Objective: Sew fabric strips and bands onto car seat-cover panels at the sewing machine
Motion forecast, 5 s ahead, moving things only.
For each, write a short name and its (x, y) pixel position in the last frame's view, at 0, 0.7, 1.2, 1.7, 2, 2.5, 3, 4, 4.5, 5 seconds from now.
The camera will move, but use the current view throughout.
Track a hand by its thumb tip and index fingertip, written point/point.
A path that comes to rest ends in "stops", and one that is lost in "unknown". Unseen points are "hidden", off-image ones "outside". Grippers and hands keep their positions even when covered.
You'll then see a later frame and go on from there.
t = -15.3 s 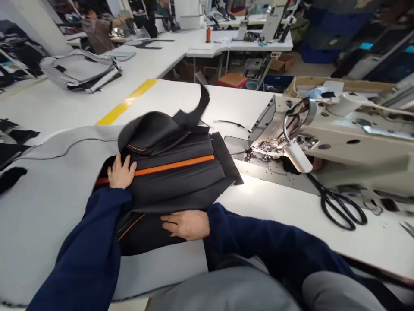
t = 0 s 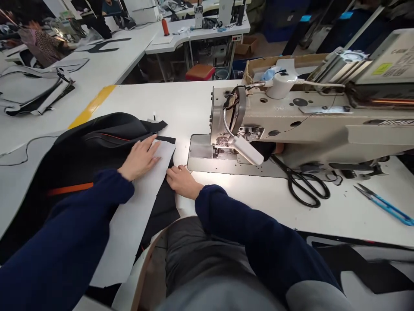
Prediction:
black seat cover with orange stripe: (81, 173) (93, 183) (95, 182) (95, 182) (100, 181) (113, 180) (134, 176) (136, 177) (140, 174) (147, 173)
grey fabric strip with black edge: (135, 212) (163, 231) (166, 235) (165, 231) (166, 231) (177, 226) (202, 218) (199, 217) stops
left hand: (157, 156)/(159, 143) (176, 151)/(177, 153) (180, 154)/(180, 156) (183, 153)/(181, 155) (182, 155)/(183, 157) (193, 154)/(189, 157) (208, 152)/(208, 156) (222, 180)/(215, 165) (215, 174)/(216, 162) (217, 176)/(218, 163)
right hand: (170, 178)/(170, 179) (177, 200)/(179, 202) (187, 190)/(180, 184) (182, 192)/(177, 190) (187, 198)/(177, 195) (195, 202)/(188, 198) (222, 195)/(207, 184) (216, 198)/(212, 198) (218, 194)/(212, 192) (221, 203)/(214, 199)

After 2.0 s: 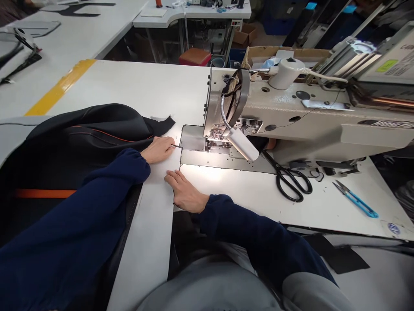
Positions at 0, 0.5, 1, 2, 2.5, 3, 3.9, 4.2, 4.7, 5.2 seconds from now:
black seat cover with orange stripe: (71, 173) (88, 172) (115, 169) (116, 170) (122, 166) (131, 166) (133, 169) stops
grey fabric strip with black edge: (152, 226) (163, 222) (190, 213) (188, 212) (186, 211) (186, 210) (193, 212) stops
narrow black elastic band: hidden hidden hidden hidden hidden hidden (227, 180) (207, 181) (197, 188) (242, 162)
left hand: (171, 147)/(173, 149) (183, 146)/(179, 149) (199, 145)/(199, 149) (212, 174)/(206, 159) (206, 168)/(207, 156) (208, 170)/(209, 157) (222, 164)/(222, 169) (218, 165)/(217, 170) (222, 173)/(216, 182) (229, 178)/(223, 179)
right hand: (175, 192)/(165, 188) (184, 196)/(177, 192) (212, 190)/(197, 178) (206, 193)/(201, 193) (208, 188)/(202, 186) (210, 197)/(203, 193) (217, 201)/(212, 202) (218, 212)/(214, 214) (278, 165)/(273, 170) (265, 179)/(259, 177)

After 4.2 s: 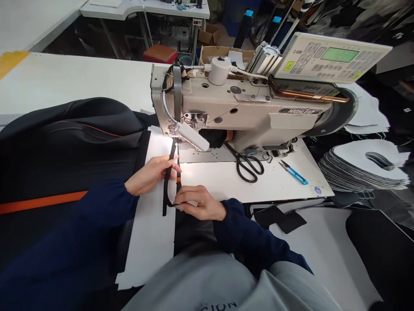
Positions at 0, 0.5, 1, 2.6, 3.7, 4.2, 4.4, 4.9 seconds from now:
black seat cover with orange stripe: (68, 177) (68, 177) (68, 177) (72, 177) (74, 175) (76, 165) (91, 155) (88, 159)
grey fabric strip with black edge: (150, 210) (150, 210) (150, 210) (157, 204) (155, 205) (150, 209) (146, 209) (135, 211)
narrow black elastic band: (168, 177) (161, 185) (199, 154) (174, 145) (166, 140) (172, 141) stops
left hand: (178, 160)/(180, 165) (183, 167)/(180, 176) (183, 170)/(184, 173) (169, 148)/(171, 150) (172, 149)/(172, 145) (174, 158)/(171, 157) unknown
right hand: (178, 203)/(176, 207) (233, 154)/(230, 158) (218, 166)/(213, 166) (183, 191)/(177, 185) (178, 196)/(171, 195) (181, 191)/(172, 179) (171, 173)/(170, 161) (162, 193)/(160, 193)

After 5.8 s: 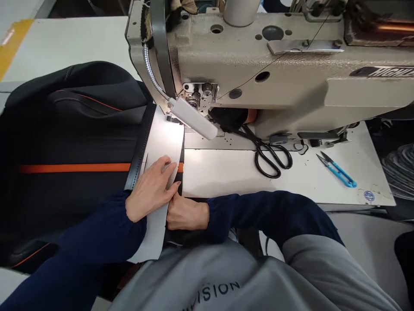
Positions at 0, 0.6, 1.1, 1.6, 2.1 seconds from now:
black seat cover with orange stripe: (81, 160) (80, 153) (86, 144) (86, 135) (85, 131)
grey fabric strip with black edge: (158, 177) (159, 165) (162, 148) (163, 132) (163, 137)
left hand: (176, 180)/(176, 168) (174, 172)/(177, 163) (175, 160)/(178, 154) (178, 143)/(181, 140) (169, 172)/(177, 158)
right hand: (171, 214)/(169, 217) (175, 208)/(179, 217) (175, 191)/(183, 199) (175, 170)/(173, 172) (179, 174)/(169, 166)

